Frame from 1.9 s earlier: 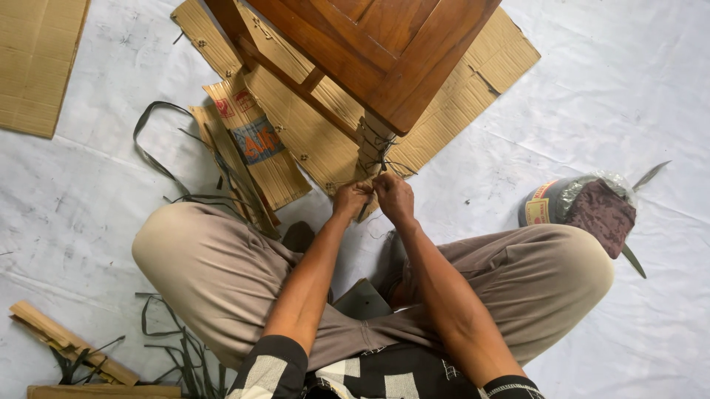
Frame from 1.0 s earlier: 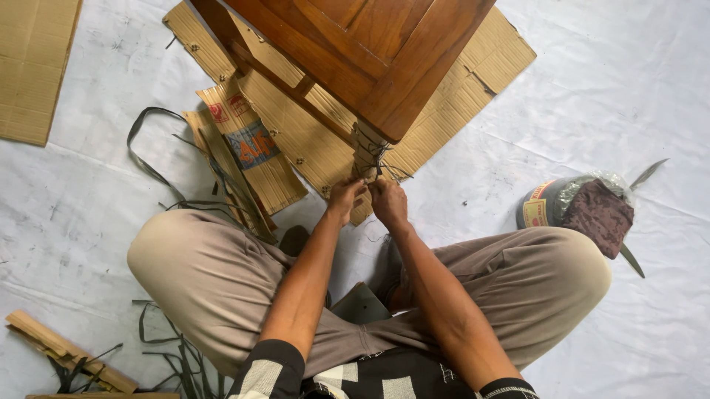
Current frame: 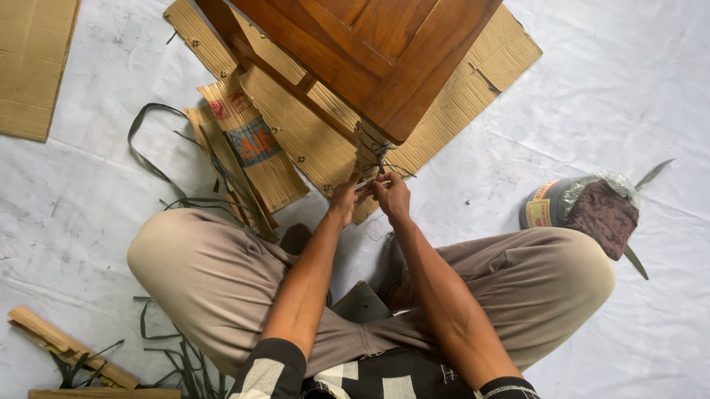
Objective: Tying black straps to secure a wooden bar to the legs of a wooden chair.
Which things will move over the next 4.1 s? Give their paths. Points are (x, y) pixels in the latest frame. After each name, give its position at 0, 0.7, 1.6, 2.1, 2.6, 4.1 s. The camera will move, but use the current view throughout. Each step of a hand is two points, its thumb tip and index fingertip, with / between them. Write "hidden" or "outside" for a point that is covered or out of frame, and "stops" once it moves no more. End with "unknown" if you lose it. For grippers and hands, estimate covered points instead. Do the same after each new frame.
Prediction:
black tie strap: (372, 182) (371, 180) (373, 172) (376, 167) (376, 169) (373, 191)
left hand: (360, 167)/(364, 177) (365, 173)/(366, 176) (360, 177)/(357, 180) (354, 170)/(351, 171) (359, 185)/(358, 180) (373, 195)/(367, 189)
right hand: (374, 184)/(376, 181) (373, 185)/(370, 182) (387, 180)/(388, 179) (395, 170)/(398, 173) (390, 181)/(385, 172) (379, 193)/(382, 192)

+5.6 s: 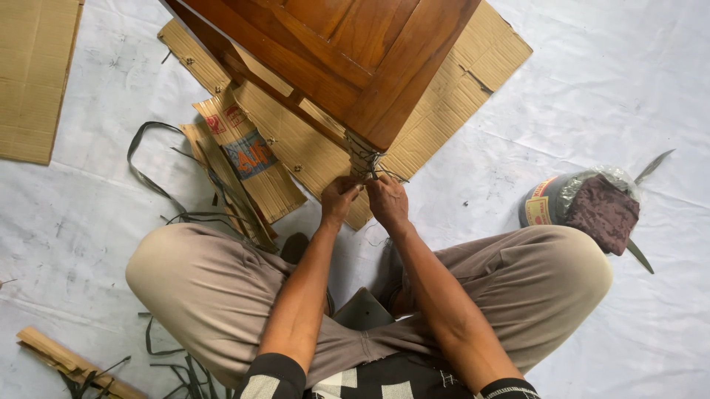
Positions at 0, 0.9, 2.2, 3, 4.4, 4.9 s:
wooden chair: (338, 61) (338, 61) (338, 61) (338, 61) (338, 61) (316, 43)
black tie strap: (366, 180) (368, 182) (367, 171) (363, 169) (370, 175) (371, 194)
left hand: (360, 189)/(356, 180) (363, 183)/(362, 188) (364, 178)/(356, 178) (364, 177)/(354, 178) (321, 145)/(317, 146) (219, 43)/(241, 35)
right hand: (366, 185)/(365, 185) (368, 183)/(372, 181) (372, 177)/(372, 184) (371, 175)/(372, 178) (386, 167)/(387, 159) (484, 30)/(466, 37)

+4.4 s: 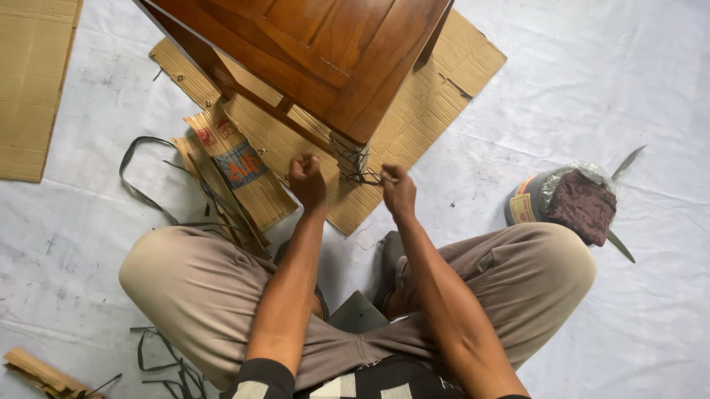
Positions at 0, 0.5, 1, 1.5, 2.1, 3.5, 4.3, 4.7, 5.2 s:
wooden chair: (311, 60) (309, 52) (318, 48) (322, 46) (348, 39) (375, 50) stops
bar-shaped folded cardboard strip: hidden hidden hidden hidden hidden hidden (222, 187) (201, 209) (194, 207)
black tie strap: (364, 181) (442, 158) stops
curved cardboard piece with red and blue print: (238, 166) (238, 166) (238, 166) (238, 166) (238, 166) (238, 166) (255, 172) (235, 205) (241, 199)
left hand: (316, 154)/(313, 156) (220, 56)/(240, 50) (229, 23)/(199, 52) (189, 2)/(218, 14) (259, 22)/(268, 34) (322, 140)/(318, 123) (268, 237)/(250, 224) (248, 244)/(242, 243) (233, 236)/(230, 235)
right hand: (379, 174)/(380, 167) (460, 39)/(445, 46) (410, 52)/(423, 24) (436, 51)/(442, 23) (498, 15)/outside (329, 189)/(327, 186) (301, 218)/(298, 213) (287, 241)/(283, 239) (292, 240)/(292, 234)

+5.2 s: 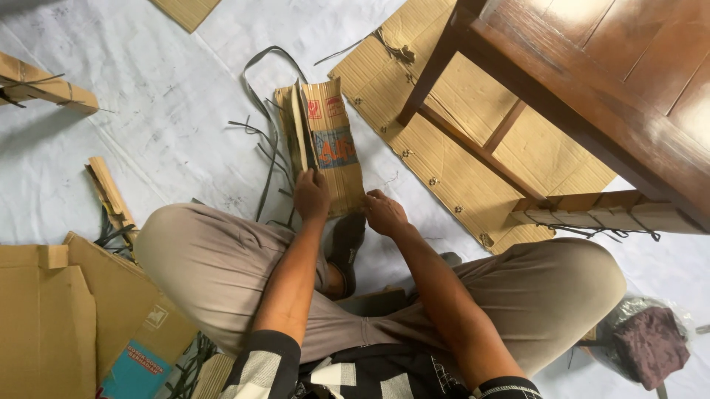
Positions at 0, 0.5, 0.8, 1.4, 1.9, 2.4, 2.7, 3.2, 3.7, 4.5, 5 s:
bar-shaped folded cardboard strip: (300, 131) (346, 109) (396, 151) (445, 179) (465, 192) (449, 178) (445, 167) (467, 171) (486, 170) (494, 156) (491, 153)
black tie strap: hidden hidden hidden hidden (480, 202) (493, 221) (510, 254) (514, 265) (523, 253) (538, 229) (541, 213)
curved cardboard piece with red and blue print: (334, 146) (454, 117) stops
left hand: (317, 175)/(312, 172) (344, 163)/(350, 156) (388, 180)/(387, 171) (423, 201)/(430, 198) (424, 205)/(432, 203) (429, 196)/(436, 194) (443, 193)/(448, 191) (468, 200)/(467, 187) (466, 151)/(452, 146) (476, 137)/(459, 132) (475, 135)/(457, 135)
right hand: (363, 209)/(364, 202) (376, 178)/(375, 180) (420, 156)/(401, 160) (463, 162)/(446, 158) (528, 187)/(516, 181) (587, 213)/(573, 202) (571, 225)/(560, 222) (514, 228)/(517, 229) (546, 221)/(562, 220) (552, 207)/(567, 205) (537, 208)/(553, 199)

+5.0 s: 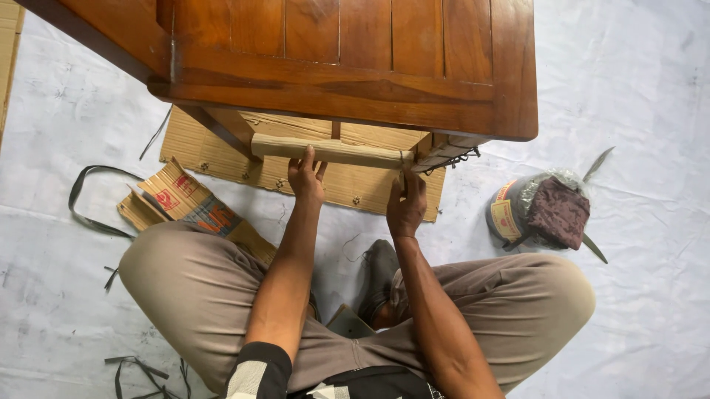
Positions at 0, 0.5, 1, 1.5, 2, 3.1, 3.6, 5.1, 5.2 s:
black tie strap: (402, 183) (398, 188) (400, 170) (392, 195) (386, 216) (373, 224) (364, 206) (395, 170) (397, 168)
left hand: (310, 144)/(300, 148) (328, 156)/(304, 160) (314, 146)/(303, 153) (315, 136)/(313, 147) (322, 138)/(315, 149) (377, 167)/(380, 153) (386, 147)/(376, 153) (394, 148)/(379, 149) (396, 149)/(386, 149)
right hand: (397, 180)/(402, 166) (387, 181)/(401, 153) (397, 172)/(394, 161) (407, 171)/(404, 167) (397, 159)/(388, 165) (393, 184)/(390, 181) (389, 168)/(389, 165) (393, 171)/(388, 171) (397, 165)/(389, 166)

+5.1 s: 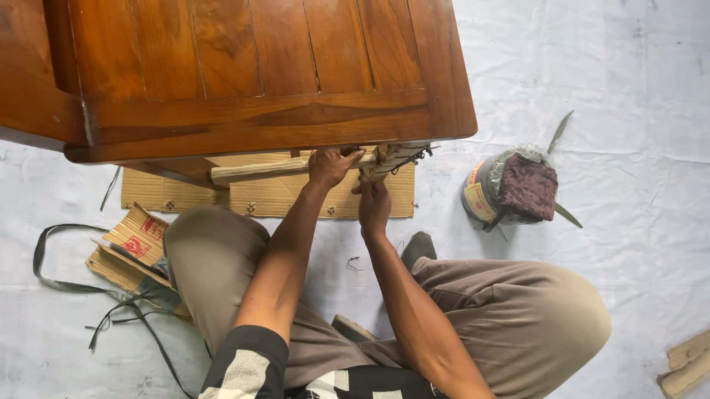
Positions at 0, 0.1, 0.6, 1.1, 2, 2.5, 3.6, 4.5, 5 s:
black tie strap: (366, 177) (367, 176) (357, 157) (354, 158) (360, 165) (357, 167) (361, 202) (363, 168) (365, 167)
left hand: (362, 154)/(348, 157) (363, 156)/(355, 156) (365, 159)/(362, 159) (359, 162)/(356, 162) (361, 154)/(346, 154) (348, 154)/(343, 157) (363, 161)/(365, 156) stops
right hand: (364, 179)/(359, 180) (366, 173)/(358, 174) (364, 151)/(360, 150) (357, 142)/(352, 155) (362, 173)/(368, 166) (356, 171)/(355, 166) (363, 180)/(364, 177) (365, 170)/(364, 168) (371, 169)/(371, 167)

